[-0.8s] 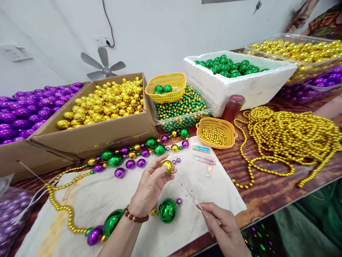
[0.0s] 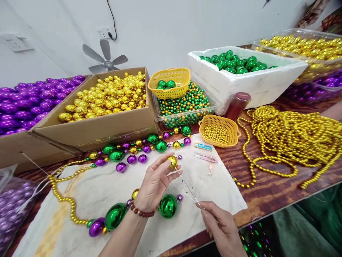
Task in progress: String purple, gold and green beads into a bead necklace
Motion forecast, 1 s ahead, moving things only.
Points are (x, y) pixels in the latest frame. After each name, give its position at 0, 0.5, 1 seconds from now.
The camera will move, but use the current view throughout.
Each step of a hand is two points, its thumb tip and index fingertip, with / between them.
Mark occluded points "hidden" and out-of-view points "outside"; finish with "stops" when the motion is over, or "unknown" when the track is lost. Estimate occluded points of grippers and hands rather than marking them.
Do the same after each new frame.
large gold bead: (172, 162) (175, 171) (175, 171)
left hand: (171, 161)/(174, 155) (176, 173)/(176, 161) (175, 172)/(177, 160)
right hand: (204, 211)/(196, 207) (197, 210)/(189, 209) (197, 211)/(190, 208)

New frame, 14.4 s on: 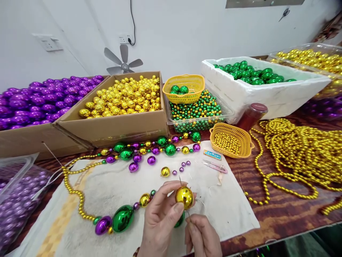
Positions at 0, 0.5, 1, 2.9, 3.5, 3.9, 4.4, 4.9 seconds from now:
long beading needle: (185, 199) (189, 188) (202, 176) (199, 178) (199, 181) (197, 191) (199, 193) (203, 180)
large gold bead: (184, 197) (190, 190) (203, 188) (202, 193) (201, 192) (201, 203) (203, 204) (203, 185)
small green bead: hidden hidden hidden hidden (181, 159) (185, 165) (188, 166) (208, 175)
left hand: (179, 201)/(179, 186) (190, 191)/(191, 181) (178, 172)/(180, 167) (195, 111)/(192, 109) (183, 159)/(185, 155) (184, 163)/(189, 161) (187, 162)/(191, 160) (207, 168)/(212, 168)
right hand: (191, 220)/(184, 223) (197, 209)/(193, 213) (209, 199)/(205, 204) (211, 202)/(207, 212) (211, 205)/(207, 212) (213, 217)/(209, 226) (215, 216)/(211, 226) (209, 198)/(203, 202)

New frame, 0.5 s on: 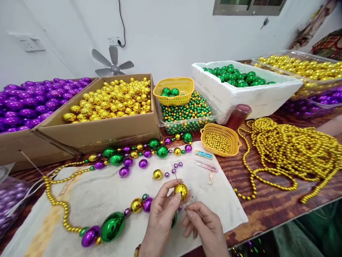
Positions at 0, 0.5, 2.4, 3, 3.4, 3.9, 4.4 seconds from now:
long beading needle: (180, 190) (193, 177) (191, 179) (190, 182) (189, 193) (190, 194) (194, 181)
large gold bead: (181, 191) (195, 188) (195, 194) (193, 193) (193, 204) (195, 205) (193, 186)
small green bead: hidden hidden hidden (172, 161) (176, 167) (178, 167) (197, 175)
left hand: (180, 193)/(181, 182) (169, 175)/(171, 169) (186, 113)/(183, 111) (173, 161)/(175, 157) (175, 165)/(179, 163) (177, 164)/(182, 161) (196, 168)/(201, 168)
right hand: (188, 210)/(184, 214) (200, 199)/(197, 204) (203, 202)/(199, 212) (202, 205)/(198, 212) (204, 217)/(200, 226) (205, 216)/(202, 226) (199, 198)/(194, 202)

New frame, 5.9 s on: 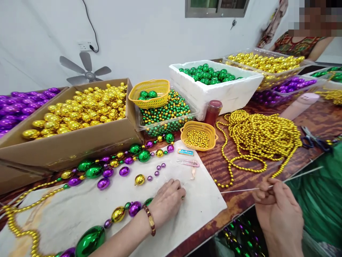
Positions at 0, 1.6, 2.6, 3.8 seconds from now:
long beading needle: (299, 175) (197, 179) (178, 184) (176, 191)
large purple bead: (104, 183) (97, 185) (161, 165) (163, 166)
left hand: (182, 198)/(184, 200) (107, 185)/(106, 179) (165, 169)/(164, 157) (162, 169)/(164, 159)
right hand: (272, 183)/(271, 181) (198, 195)/(196, 194) (190, 210)/(183, 209) (187, 211)/(180, 210)

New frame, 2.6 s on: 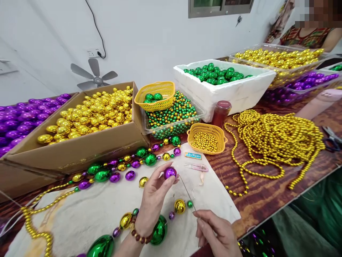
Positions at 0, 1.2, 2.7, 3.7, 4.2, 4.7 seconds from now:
long beading needle: (186, 191) (185, 198) (187, 197) (189, 180) (198, 177) (197, 176)
large purple bead: (170, 173) (172, 175) (175, 177) (190, 181) (202, 186) (203, 186)
left hand: (173, 176)/(172, 163) (170, 176)/(171, 164) (174, 179)/(174, 167) (193, 185)/(192, 175) (165, 120)/(166, 121) (171, 119)/(169, 119)
right hand: (201, 220)/(193, 219) (198, 221)/(190, 219) (198, 218)/(191, 218) (201, 201)/(196, 202) (207, 195)/(204, 199) (208, 197)/(204, 200)

